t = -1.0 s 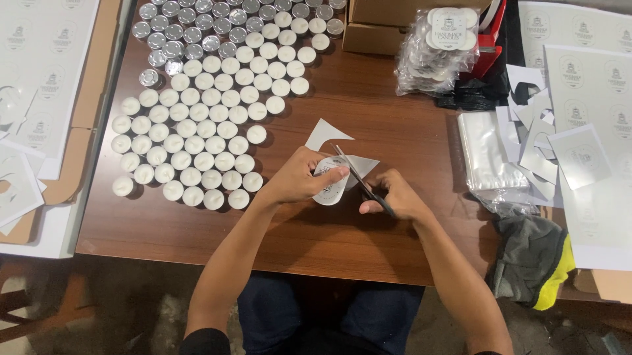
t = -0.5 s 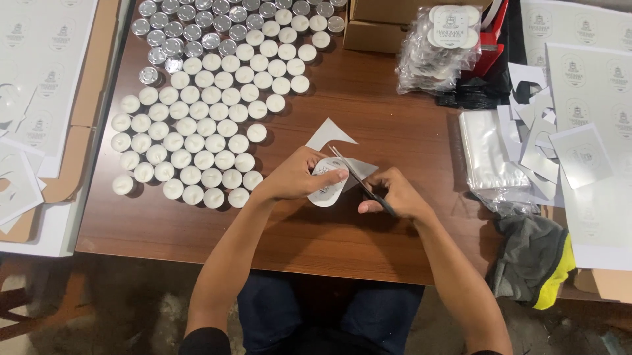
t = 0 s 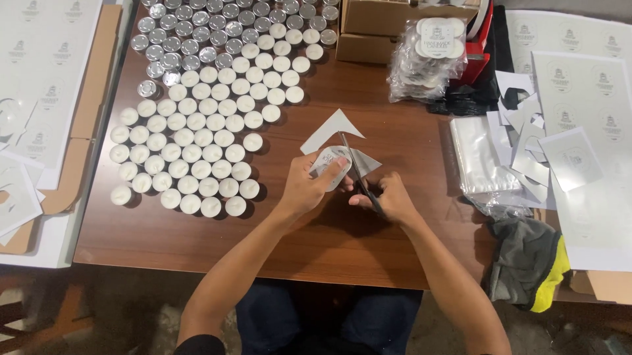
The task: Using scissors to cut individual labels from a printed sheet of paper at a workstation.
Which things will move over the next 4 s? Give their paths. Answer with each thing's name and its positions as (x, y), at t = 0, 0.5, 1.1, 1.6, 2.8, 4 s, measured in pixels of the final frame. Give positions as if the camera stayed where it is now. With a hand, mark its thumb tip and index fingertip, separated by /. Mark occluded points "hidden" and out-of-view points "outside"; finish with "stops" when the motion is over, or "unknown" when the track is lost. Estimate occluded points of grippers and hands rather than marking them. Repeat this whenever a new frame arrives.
black-handled scissors: (359, 177) (359, 180) (358, 184) (358, 184) (405, 144) hidden
white printed label: (332, 166) (327, 168) (324, 170) (323, 173) (335, 179) (370, 151)
white paper offcut: (334, 128) (324, 132) (324, 132) (323, 132) (314, 180) (314, 180)
left hand: (348, 160)/(348, 171) (343, 165)/(344, 177) (337, 170)/(336, 181) (338, 173)/(334, 187) (334, 188)/(336, 182) (325, 146)/(328, 134)
right hand: (347, 200)/(367, 203) (346, 206)/(366, 208) (349, 211)/(367, 210) (351, 211)/(368, 210) (399, 169)/(412, 165) (375, 159)/(381, 151)

